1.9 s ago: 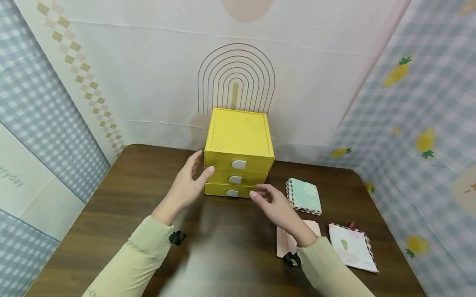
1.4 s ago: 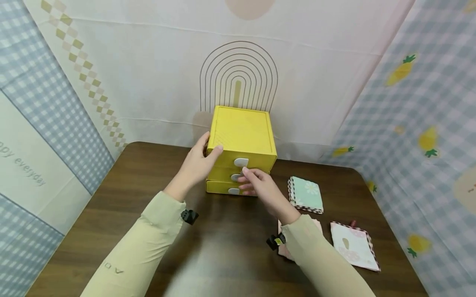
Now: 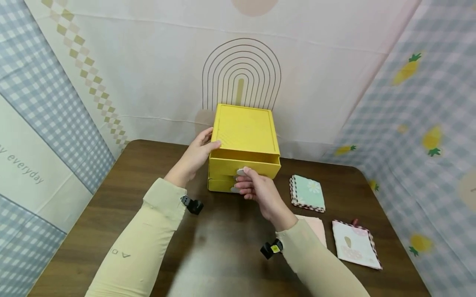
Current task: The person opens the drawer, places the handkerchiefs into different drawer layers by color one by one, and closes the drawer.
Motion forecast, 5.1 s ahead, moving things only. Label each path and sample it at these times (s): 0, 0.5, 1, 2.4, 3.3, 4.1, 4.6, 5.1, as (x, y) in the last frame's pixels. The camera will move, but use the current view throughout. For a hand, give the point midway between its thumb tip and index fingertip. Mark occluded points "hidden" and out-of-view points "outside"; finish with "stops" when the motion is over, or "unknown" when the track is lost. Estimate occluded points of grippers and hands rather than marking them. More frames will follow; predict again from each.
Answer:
yellow drawer with white handle (top tier): (244, 168) (245, 185) (245, 189) stops
pink handkerchief with black logo: (314, 230) (314, 230) (314, 230) (300, 234) (317, 215) (275, 145) (244, 161) (234, 163)
right hand: (242, 174) (242, 194) (274, 210) (314, 223) (326, 203) (289, 136) (259, 157) (242, 175)

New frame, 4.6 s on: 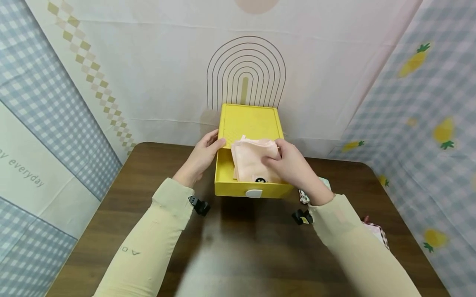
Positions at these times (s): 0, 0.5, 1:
pink handkerchief with black logo: (253, 161) (242, 163) (251, 168)
right hand: (267, 156) (250, 174) (268, 165)

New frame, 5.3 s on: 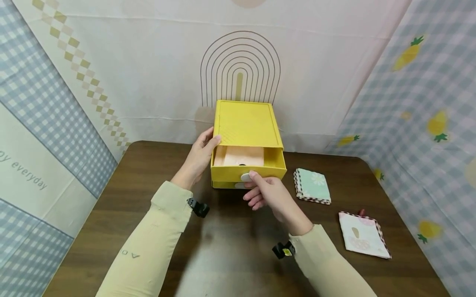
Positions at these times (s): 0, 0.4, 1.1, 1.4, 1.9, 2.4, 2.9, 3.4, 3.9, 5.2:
yellow drawer with white handle (top tier): (247, 173) (247, 162) (247, 155) stops
yellow drawer with white handle (middle tier): hidden (239, 171) (239, 171) (239, 171) (239, 171) (241, 170) (240, 170) (241, 172) (243, 178) (245, 191)
right hand: (248, 180) (249, 168) (248, 159) (249, 160) (247, 172) (244, 173) (243, 174) (244, 176) (245, 181) (247, 198)

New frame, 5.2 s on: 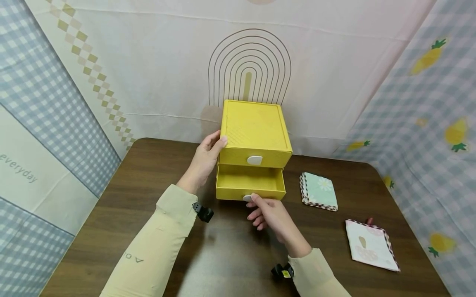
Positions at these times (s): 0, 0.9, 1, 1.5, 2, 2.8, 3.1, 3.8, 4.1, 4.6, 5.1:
yellow drawer with white handle (middle tier): (250, 194) (249, 201) stops
right hand: (251, 201) (251, 209) (251, 211) (262, 214) (298, 199) (328, 188) (328, 191) (328, 194) (328, 195) (324, 205) (326, 206)

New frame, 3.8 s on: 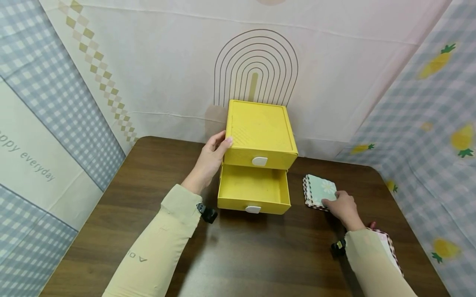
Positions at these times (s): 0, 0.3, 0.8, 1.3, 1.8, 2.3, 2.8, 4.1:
mint green handkerchief with checkered trim: (320, 192) (320, 192) (319, 196) (318, 197) (316, 196) (315, 197) (320, 194) (289, 184)
right hand: (332, 197) (332, 197) (328, 207) (329, 209) (329, 199) (331, 195) (330, 187) (298, 177)

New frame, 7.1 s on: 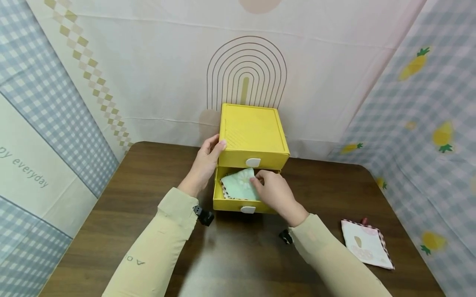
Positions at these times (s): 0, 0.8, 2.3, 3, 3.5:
right hand: (254, 182) (260, 183) (250, 215) stops

